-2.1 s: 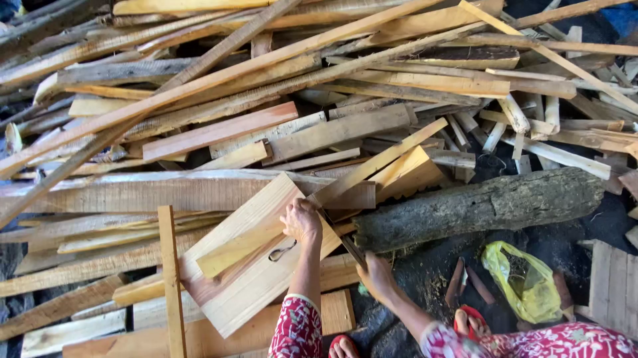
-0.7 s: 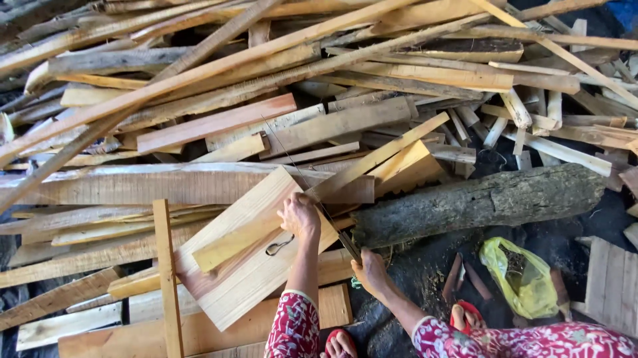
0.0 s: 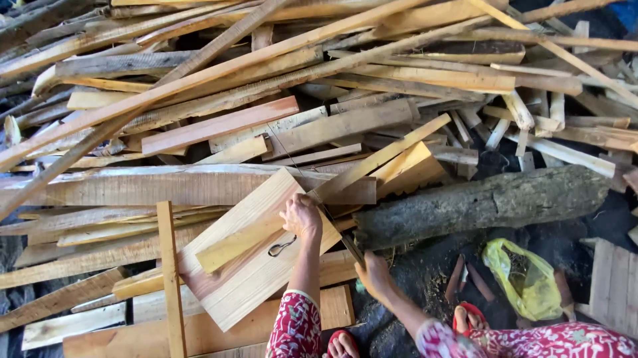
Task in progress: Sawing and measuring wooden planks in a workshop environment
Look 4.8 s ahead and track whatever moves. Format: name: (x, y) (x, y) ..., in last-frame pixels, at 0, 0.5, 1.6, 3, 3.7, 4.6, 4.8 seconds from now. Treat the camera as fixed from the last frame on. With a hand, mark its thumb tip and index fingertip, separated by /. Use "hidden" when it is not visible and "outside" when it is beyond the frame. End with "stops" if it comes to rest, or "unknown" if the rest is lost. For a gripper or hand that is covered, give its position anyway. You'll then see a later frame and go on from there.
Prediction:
hand saw: (340, 234) (346, 243) (350, 248) (356, 254) stops
right hand: (356, 265)/(358, 266) (362, 275)/(364, 279) (368, 282)/(376, 286) (374, 288)/(381, 295) (372, 285)/(377, 290) stops

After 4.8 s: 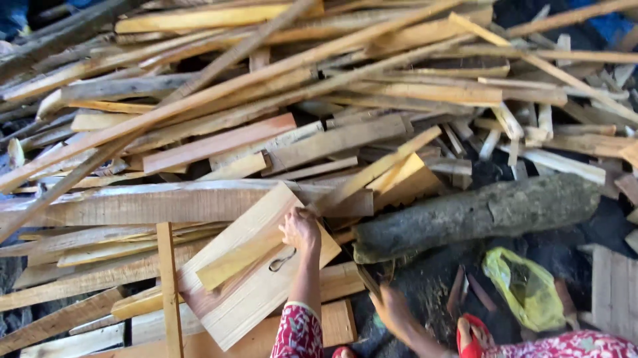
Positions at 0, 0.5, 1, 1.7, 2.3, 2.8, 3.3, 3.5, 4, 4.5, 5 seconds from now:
hand saw: (357, 266) (358, 268) (342, 247) (340, 244) (351, 259) (342, 247) (357, 272) (344, 250) (359, 270) (343, 249) (357, 269)
right hand: (372, 296)/(379, 301) (374, 302)/(378, 305) (361, 280)/(367, 280) (360, 279)/(364, 280) (369, 294)/(375, 300) (361, 281)/(364, 282) (376, 309)/(382, 311) (361, 281)/(365, 281) (378, 308)/(382, 308) (360, 282)/(362, 284) (375, 301)/(379, 306)

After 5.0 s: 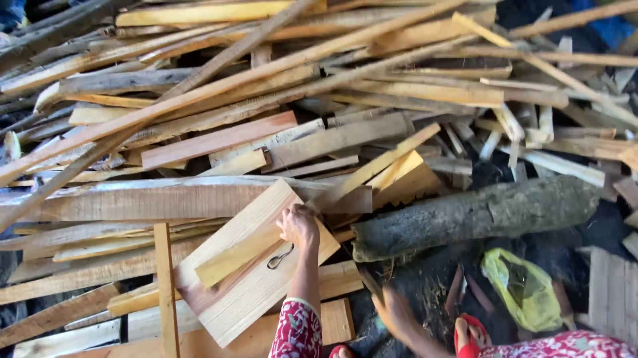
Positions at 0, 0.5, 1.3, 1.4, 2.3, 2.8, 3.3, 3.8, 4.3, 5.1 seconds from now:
hand saw: (357, 266) (354, 260) (346, 257) (352, 260) (362, 276) (348, 254) (362, 274) (348, 249) (354, 260) (365, 271)
right hand: (374, 299)/(378, 304) (368, 290)/(374, 289) (363, 288)/(371, 286) (369, 291)/(373, 297) (378, 308)/(383, 311) (368, 289)/(371, 289) (381, 311)/(384, 312) (370, 283)/(375, 280) (374, 291)/(382, 293) (385, 305)/(388, 301)

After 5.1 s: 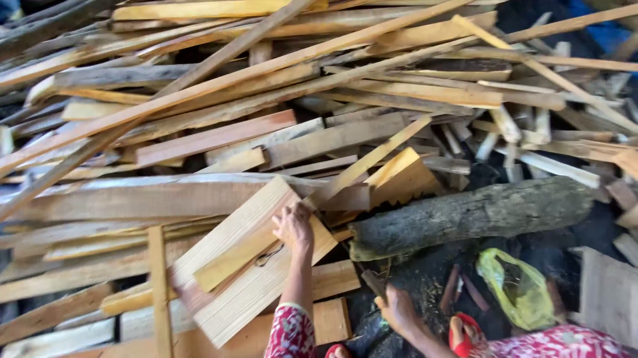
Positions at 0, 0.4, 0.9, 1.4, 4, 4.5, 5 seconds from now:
hand saw: (360, 267) (359, 264) (346, 252) (362, 269) (566, 185) (572, 184) (572, 184)
blue and black tape measure: (298, 209) (297, 204) (296, 212) (295, 210) hidden hidden (247, 355)
reddish-brown sandpaper roll: (450, 286) (450, 286) (450, 286) (450, 286) (450, 286) (450, 286) (456, 259)
right hand: (380, 300)/(383, 297) (374, 292)/(377, 289) (365, 285)/(369, 282) (378, 298)/(380, 297) (568, 224)/(570, 235) (480, 266)/(488, 279) (442, 268)/(445, 267)

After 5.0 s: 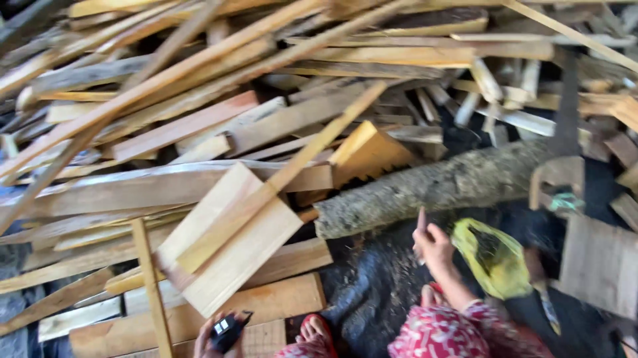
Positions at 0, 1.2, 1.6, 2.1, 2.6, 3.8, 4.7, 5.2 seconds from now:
long narrow yellowish wood strip: (279, 181) (279, 181) (268, 190) (290, 175) (302, 166) (289, 160) (240, 165) (240, 165)
wide rectangular wooden board: (227, 240) (227, 240) (227, 240) (227, 240) (227, 240) (227, 240) (215, 252) (167, 273)
blue and black tape measure: (226, 331) (369, 197) (439, 184) (436, 183) stops
reddish-brown sandpaper roll: (421, 229) (371, 186) (443, 172) (417, 154) (308, 174) (271, 231) (308, 156) (338, 142)
left hand: (207, 330)/(215, 319) (251, 238)/(242, 229) (230, 254)/(210, 238) (273, 241)/(256, 227) (229, 282)/(232, 280) (267, 272)/(268, 271) (228, 293)/(239, 292) (151, 327)/(150, 328)
right hand: (414, 236)/(418, 235) (370, 214)/(380, 193) (432, 193)/(456, 183) (422, 164)/(422, 172) (323, 177)/(317, 171) (289, 220)/(284, 222) (326, 163)/(324, 161) (356, 149)/(352, 145)

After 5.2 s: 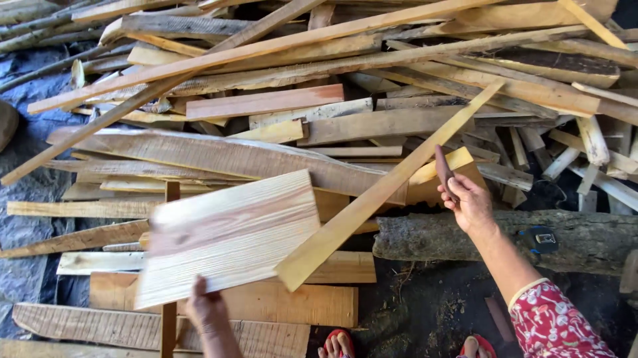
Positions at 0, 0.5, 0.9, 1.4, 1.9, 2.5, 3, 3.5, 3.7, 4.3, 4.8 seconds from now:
wide rectangular wooden board: (229, 237) (128, 203) (252, 198) (393, 243) (372, 205) (406, 247) (428, 268) (419, 265) (423, 264) stops
reddish-brown sandpaper roll: (445, 173) (458, 176) (467, 172) (489, 210) (435, 178) (382, 218) (441, 215) (501, 226) (384, 292) (476, 213) (463, 205)
left hand: (198, 280)/(197, 281) (97, 253)/(94, 262) (212, 246)/(210, 251) (339, 278)/(339, 277) (320, 232)/(322, 239) (334, 290)/(335, 272) (355, 324)/(363, 309) (357, 324)/(360, 302) (354, 321)/(355, 301) (352, 323)/(358, 303) (357, 323)/(361, 303)
right hand: (450, 183)/(446, 177) (464, 185)/(460, 181) (471, 185)/(468, 183) (486, 226)/(483, 218) (442, 192)/(446, 185) (395, 223)/(394, 227) (443, 227)/(436, 238) (486, 244)/(480, 256) (410, 298)/(404, 297) (461, 231)/(456, 238) (452, 217)/(448, 235)

